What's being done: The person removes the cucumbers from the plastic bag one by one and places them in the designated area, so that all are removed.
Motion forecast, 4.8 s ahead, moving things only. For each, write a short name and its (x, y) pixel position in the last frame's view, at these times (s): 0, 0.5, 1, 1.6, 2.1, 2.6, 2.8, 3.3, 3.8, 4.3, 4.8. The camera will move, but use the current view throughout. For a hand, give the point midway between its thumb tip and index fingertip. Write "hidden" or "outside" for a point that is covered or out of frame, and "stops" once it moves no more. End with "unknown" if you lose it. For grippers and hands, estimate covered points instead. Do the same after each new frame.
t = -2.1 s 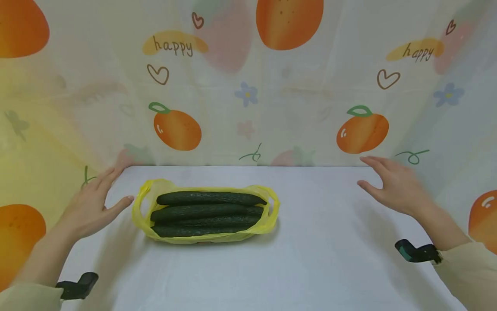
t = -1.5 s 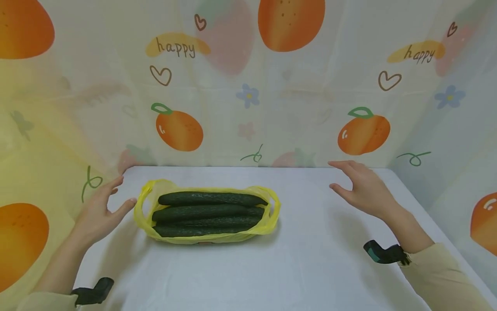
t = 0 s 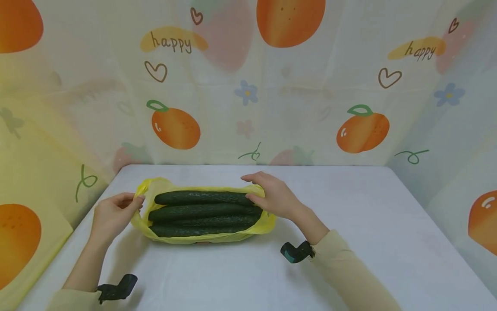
long curved green cucumber: (210, 197) (210, 197) (210, 197) (210, 197) (210, 197) (210, 197) (209, 196) (205, 190) (195, 183) (201, 178) (233, 174)
right hand: (240, 188) (228, 193) (217, 194) (212, 195) (208, 196) (207, 194) (207, 194) (207, 190) (200, 184) (204, 177) (233, 173)

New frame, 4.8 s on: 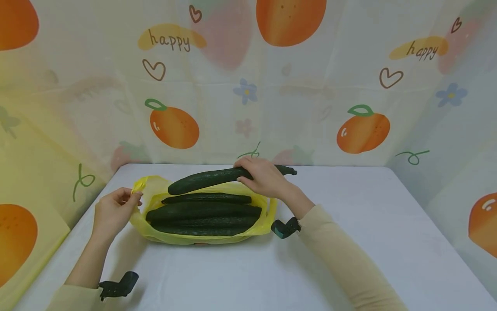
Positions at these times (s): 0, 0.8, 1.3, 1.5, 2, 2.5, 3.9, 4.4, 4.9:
long curved green cucumber: (231, 175) (292, 162) (318, 170) (324, 175) (332, 184) stops
right hand: (232, 173) (287, 162) (312, 170) (316, 174) (325, 184) (325, 186) (320, 179) (315, 171) (300, 167)

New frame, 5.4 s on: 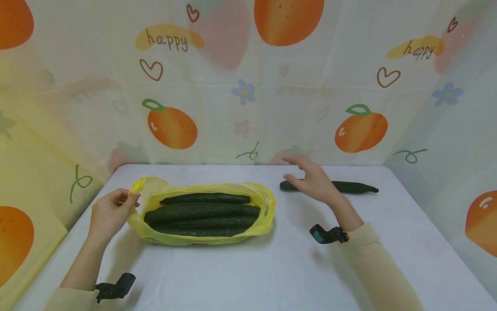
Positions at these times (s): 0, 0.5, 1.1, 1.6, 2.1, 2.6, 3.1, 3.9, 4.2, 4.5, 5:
short thick green cucumber: (194, 210) (194, 210) (194, 210) (194, 210) (194, 210) (194, 210) (194, 210) (196, 209) (196, 205) (196, 202) (213, 185)
right hand: (279, 169) (257, 176) (229, 184) (207, 191) (196, 198) (191, 207) (192, 211) (195, 206) (196, 203) (197, 197) (211, 184)

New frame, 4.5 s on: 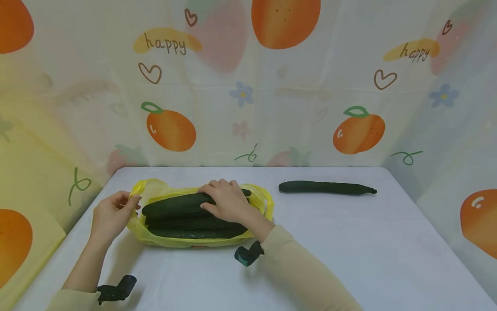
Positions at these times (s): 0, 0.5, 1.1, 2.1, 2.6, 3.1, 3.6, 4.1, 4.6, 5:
short thick green cucumber: (195, 204) (212, 187) (237, 174) (293, 169) (315, 179) (321, 192) (321, 198) stops
right hand: (195, 199) (210, 186) (237, 174) (292, 170) (314, 179) (319, 192) (320, 196) stops

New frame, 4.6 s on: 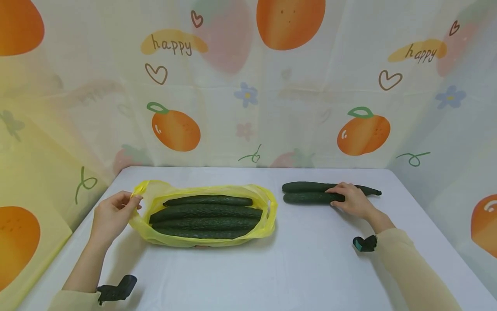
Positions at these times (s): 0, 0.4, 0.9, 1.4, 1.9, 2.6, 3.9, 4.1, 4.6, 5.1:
right hand: (324, 197) (325, 198) (325, 198) (325, 197) (323, 192) (310, 185) (253, 186) (243, 189) (221, 199) (209, 214)

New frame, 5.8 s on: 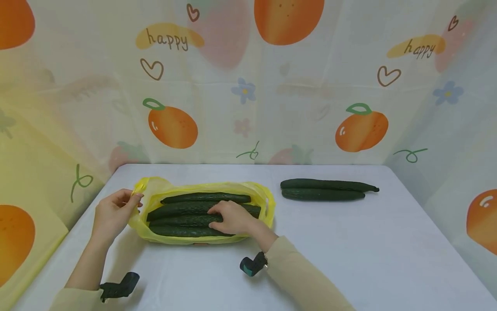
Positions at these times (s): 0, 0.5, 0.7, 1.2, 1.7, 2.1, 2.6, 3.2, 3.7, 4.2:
bumpy tapered green cucumber: (203, 221) (202, 222) (202, 223) (202, 224) (202, 224) (202, 223) (203, 213) (200, 206) (194, 204) (192, 204)
right hand: (204, 219) (203, 221) (204, 221) (202, 222) (202, 222) (201, 221) (203, 213) (203, 205) (197, 202) (198, 203)

